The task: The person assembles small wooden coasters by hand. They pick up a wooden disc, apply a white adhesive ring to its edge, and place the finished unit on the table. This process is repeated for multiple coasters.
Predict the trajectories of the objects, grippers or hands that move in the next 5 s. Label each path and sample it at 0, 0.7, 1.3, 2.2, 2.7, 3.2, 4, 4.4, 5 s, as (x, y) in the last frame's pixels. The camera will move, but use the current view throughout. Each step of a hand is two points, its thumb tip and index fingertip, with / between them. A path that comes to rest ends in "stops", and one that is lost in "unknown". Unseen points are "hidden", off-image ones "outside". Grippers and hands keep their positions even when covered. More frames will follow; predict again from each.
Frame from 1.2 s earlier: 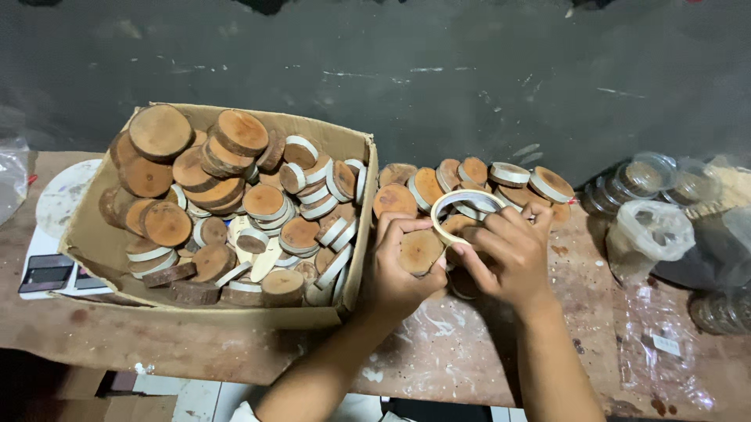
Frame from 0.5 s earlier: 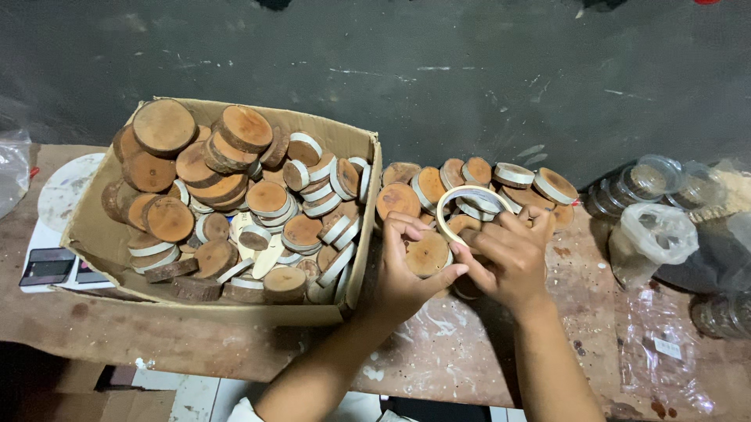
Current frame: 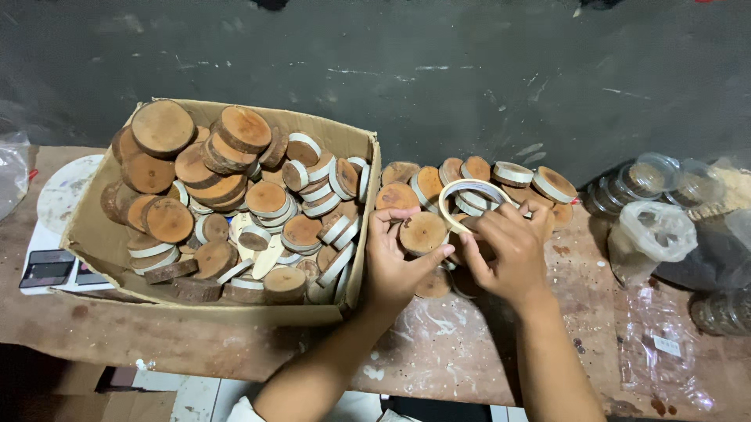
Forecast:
round wooden disc: (422, 233) (435, 245) (433, 239) (418, 230) (421, 231) (431, 238) (433, 237) (427, 237) (423, 236)
left hand: (452, 248)/(407, 217) (463, 269)/(421, 230) (454, 258)/(420, 226) (446, 248)/(403, 208) (450, 250)/(411, 211) (460, 266)/(421, 216) (459, 267)/(420, 216) (461, 258)/(414, 215) (450, 257)/(415, 217)

